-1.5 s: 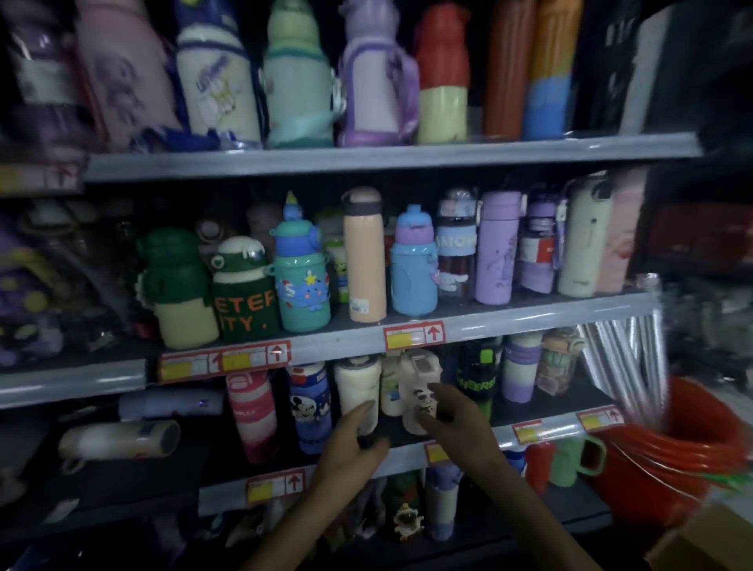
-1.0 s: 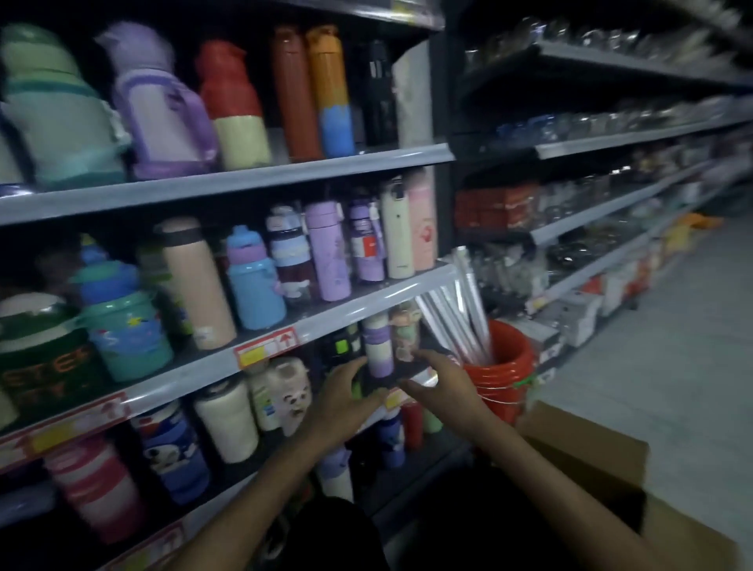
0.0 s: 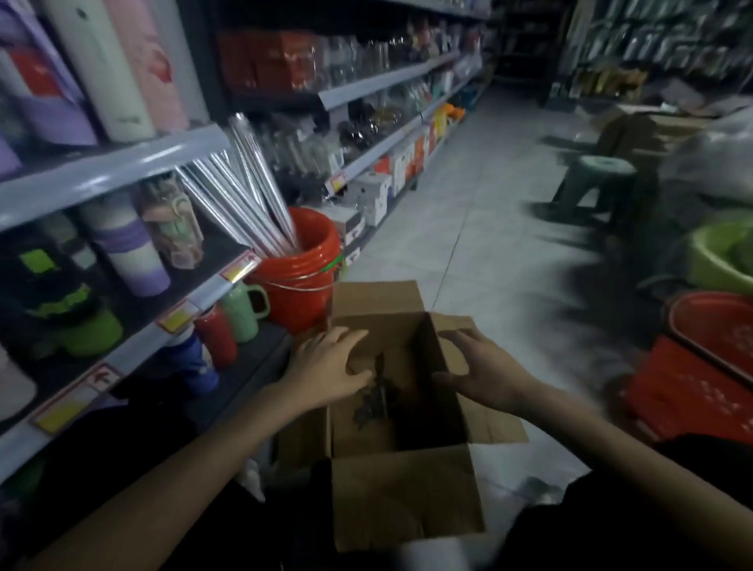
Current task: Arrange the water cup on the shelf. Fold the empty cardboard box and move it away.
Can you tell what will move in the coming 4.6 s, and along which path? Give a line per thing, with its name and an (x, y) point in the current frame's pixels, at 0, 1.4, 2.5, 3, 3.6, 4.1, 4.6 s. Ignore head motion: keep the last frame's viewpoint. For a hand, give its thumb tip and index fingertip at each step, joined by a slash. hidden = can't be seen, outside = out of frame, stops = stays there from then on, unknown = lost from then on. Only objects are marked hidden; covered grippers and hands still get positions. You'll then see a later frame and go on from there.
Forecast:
brown cardboard box: (394, 400) (400, 393) (406, 411) (409, 425) (413, 437) (410, 437) (409, 432)
left hand: (373, 370)/(365, 328) (395, 487)/(374, 483) (339, 372)/(323, 353) unknown
right hand: (434, 373)/(440, 329) (462, 419)/(462, 406) (475, 546)/(446, 495) outside (445, 511)/(435, 499) (439, 500)/(432, 491) (453, 474)/(443, 467)

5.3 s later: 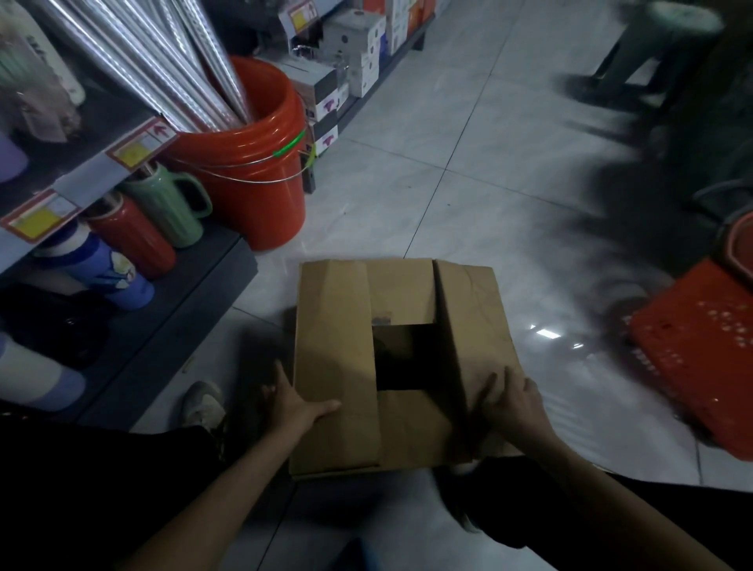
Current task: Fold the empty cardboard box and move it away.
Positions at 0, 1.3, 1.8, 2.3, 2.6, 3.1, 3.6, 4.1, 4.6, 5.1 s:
brown cardboard box: (402, 363) (373, 346) (374, 332) (373, 317) (463, 144) hidden hidden outside outside outside
left hand: (341, 404)/(277, 361) (334, 381)/(289, 382) (338, 370)/(306, 379) (339, 365)/(313, 372) (390, 135)/(375, 155) unknown
right hand: (482, 393)/(507, 377) (414, 397)/(452, 359) (407, 388)/(425, 384) (414, 373)/(429, 364) (526, 170)/(524, 218) unknown

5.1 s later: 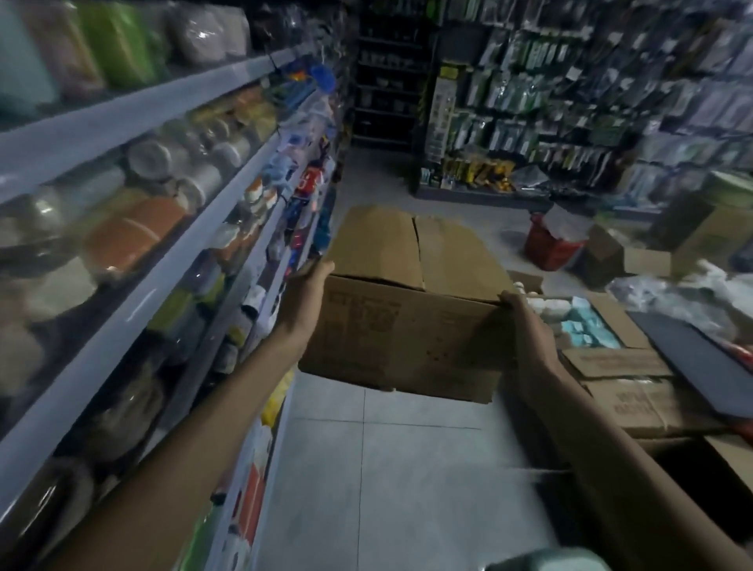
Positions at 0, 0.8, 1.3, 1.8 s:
brown cardboard box: (409, 306) (395, 233) (378, 248) (379, 268)
left hand: (334, 254)/(339, 261) (357, 221)/(363, 227) (351, 248)/(352, 246) (361, 274)/(358, 277)
right hand: (505, 292)/(500, 304) (434, 223)/(429, 231) (403, 242)/(408, 256) (402, 267)/(398, 268)

